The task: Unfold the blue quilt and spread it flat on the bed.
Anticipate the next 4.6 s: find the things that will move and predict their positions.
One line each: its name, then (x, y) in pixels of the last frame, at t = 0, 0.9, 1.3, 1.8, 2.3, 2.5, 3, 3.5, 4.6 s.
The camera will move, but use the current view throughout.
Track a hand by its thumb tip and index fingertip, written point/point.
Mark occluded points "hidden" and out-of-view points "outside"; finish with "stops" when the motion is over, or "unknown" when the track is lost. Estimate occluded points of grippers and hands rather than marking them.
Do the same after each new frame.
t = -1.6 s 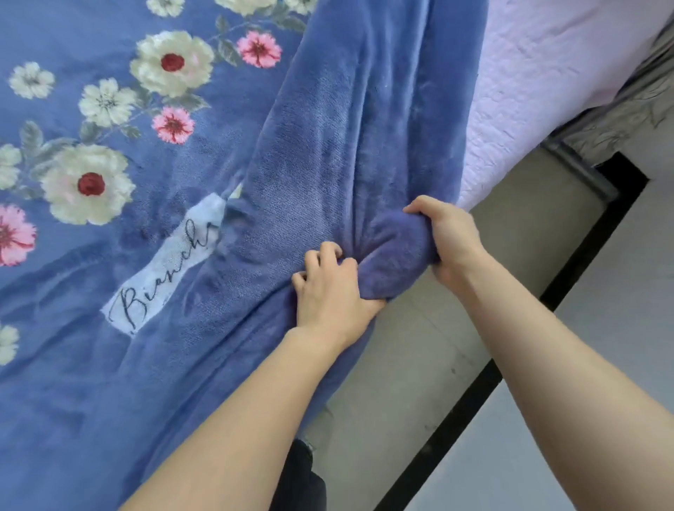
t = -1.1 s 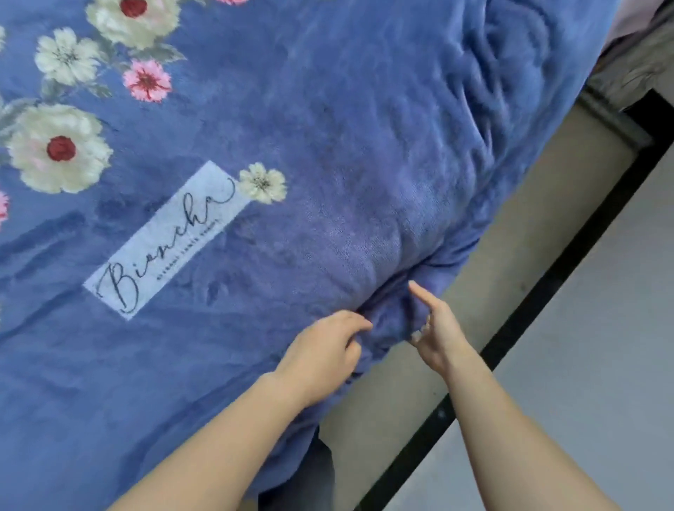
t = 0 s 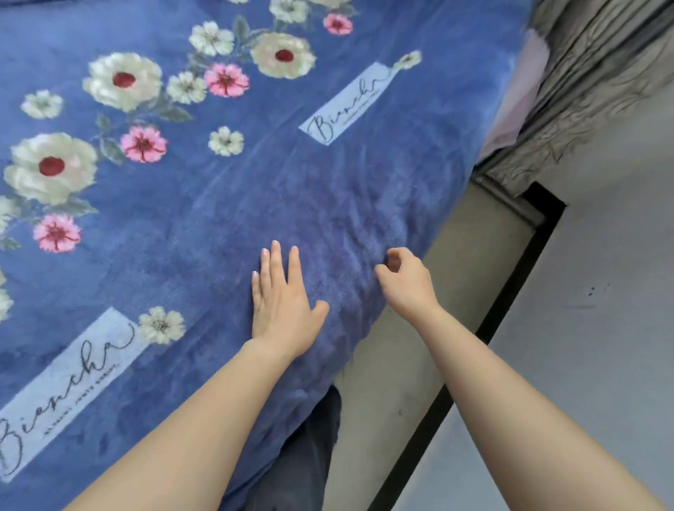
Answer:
blue floral quilt: (221, 205) (354, 41) (350, 9) (342, 29) (447, 37) (391, 78) (427, 26) (439, 30) outside
left hand: (321, 295)/(289, 242) (508, 83)/(468, 27) (388, 59)/(384, 60) (456, 86)/(389, 64) (580, 97)/(573, 94) (540, 177)/(513, 169) (497, 64)/(467, 53) (482, 50)/(473, 57) (477, 6)/outside
right hand: (380, 266)/(383, 255) (513, 50)/(529, 33) outside outside/(417, 2) (618, 32)/(626, 39) (554, 144)/(563, 158) (553, 20)/(559, 39) (538, 67)/(517, 79) outside

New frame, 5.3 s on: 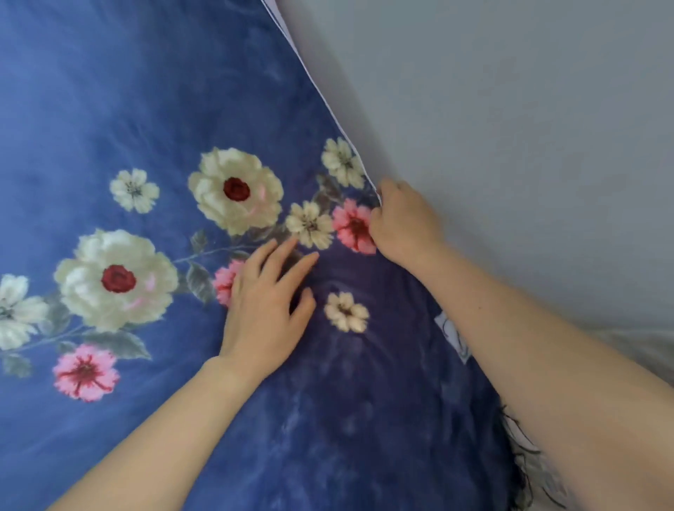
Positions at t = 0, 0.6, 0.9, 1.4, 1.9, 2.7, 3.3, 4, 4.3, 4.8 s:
blue floral quilt: (200, 242) (188, 151) (184, 153) (205, 221) (269, 305) (269, 361) (112, 496) (108, 282) (108, 282) outside
left hand: (306, 287)/(307, 254) (207, 163)/(166, 123) (234, 166)/(207, 135) (294, 215)/(286, 181) (414, 367)/(416, 328) (425, 498)/(438, 452) outside outside unknown
right hand: (383, 208)/(381, 199) (320, 52)/(302, 20) (333, 110)/(314, 69) (372, 282)/(386, 251) (449, 410)/(464, 387) (456, 493)/(434, 503) outside outside outside unknown

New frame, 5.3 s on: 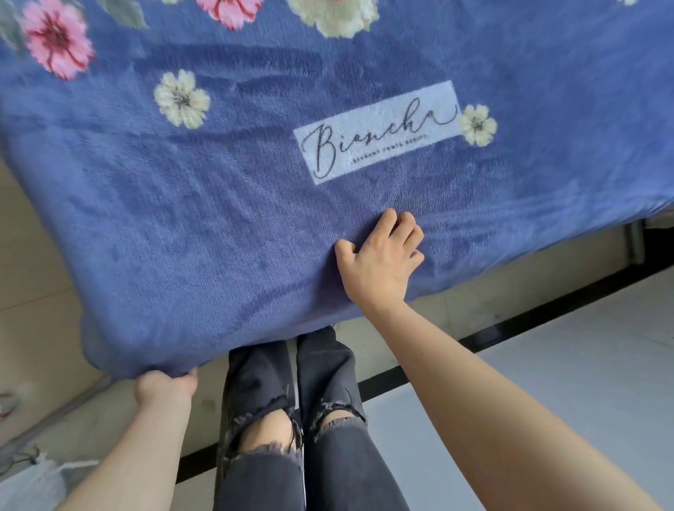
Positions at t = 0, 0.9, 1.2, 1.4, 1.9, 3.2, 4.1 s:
blue floral quilt: (326, 148) (399, 70) stops
left hand: (156, 356)/(162, 333) (75, 187)/(72, 179) outside outside unknown
right hand: (347, 245)/(385, 221) (238, 197)/(269, 157) outside outside unknown

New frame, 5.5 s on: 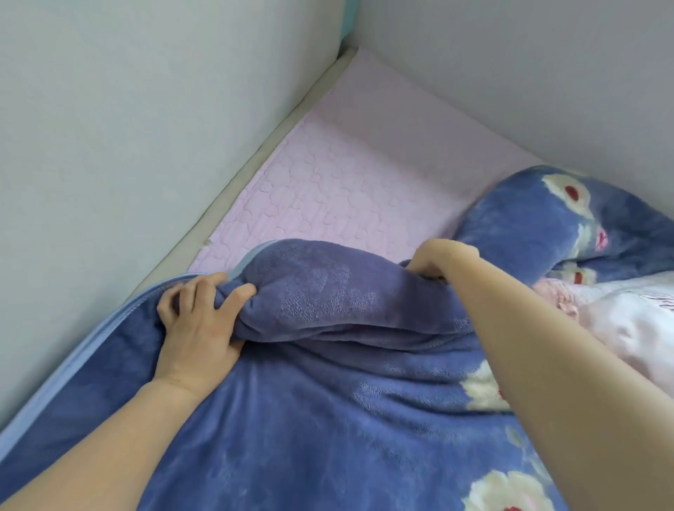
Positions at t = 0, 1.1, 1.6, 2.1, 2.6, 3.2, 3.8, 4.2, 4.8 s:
blue floral quilt: (348, 390) (336, 268) (375, 241) (377, 225) (384, 190) (389, 193) (394, 227) (352, 272) (346, 323)
left hand: (233, 330)/(246, 290) (218, 262)/(206, 233) (339, 171)/(313, 137) (338, 176)/(318, 146) (335, 182)/(313, 152) (334, 173)/(311, 147) (328, 162)/(322, 156) (295, 181)/(290, 154) (153, 305)/(172, 247)
right hand: (397, 270)/(414, 277) (374, 208)/(407, 185) (378, 199)/(390, 175) (413, 59)/(418, 61) (417, 5)/outside (389, 121)/(406, 98) (365, 241)/(385, 214) (377, 236)/(396, 211) (330, 360)/(347, 315)

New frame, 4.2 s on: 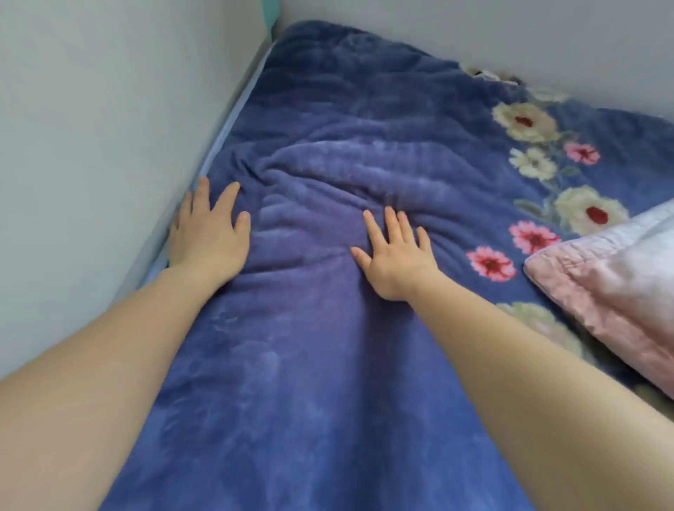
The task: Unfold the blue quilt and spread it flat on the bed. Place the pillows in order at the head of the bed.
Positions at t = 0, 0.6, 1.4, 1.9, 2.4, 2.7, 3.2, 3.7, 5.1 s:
blue floral quilt: (348, 284) (353, 333) (584, 359) stops
white pillow with pink roses: (621, 290) (621, 290) outside (663, 506) (521, 508) (471, 410) (310, 212) (300, 204) (310, 201)
left hand: (244, 211)/(233, 182) (105, 414)/(113, 336) outside outside outside outside/(534, 429) (204, 216)/(140, 138) (104, 339)/(86, 264) unknown
right hand: (358, 245)/(372, 210) (333, 422)/(341, 357) outside outside outside outside (420, 256)/(444, 226) (410, 382)/(426, 363) outside

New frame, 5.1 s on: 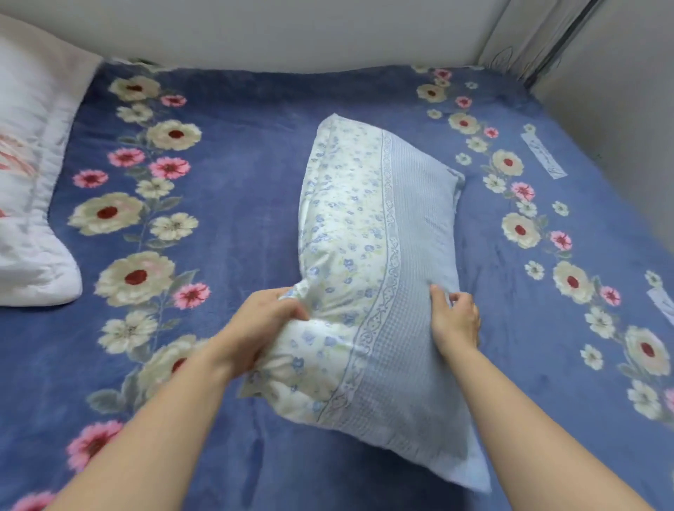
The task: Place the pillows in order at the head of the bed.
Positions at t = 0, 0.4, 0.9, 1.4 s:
light blue checked pillow: (379, 290) (296, 360) outside hidden
left hand: (306, 321)/(314, 319) (200, 383)/(197, 399) outside/(17, 503) unknown
right hand: (436, 285)/(451, 297) (374, 327)/(420, 361) (315, 367)/(343, 390) unknown

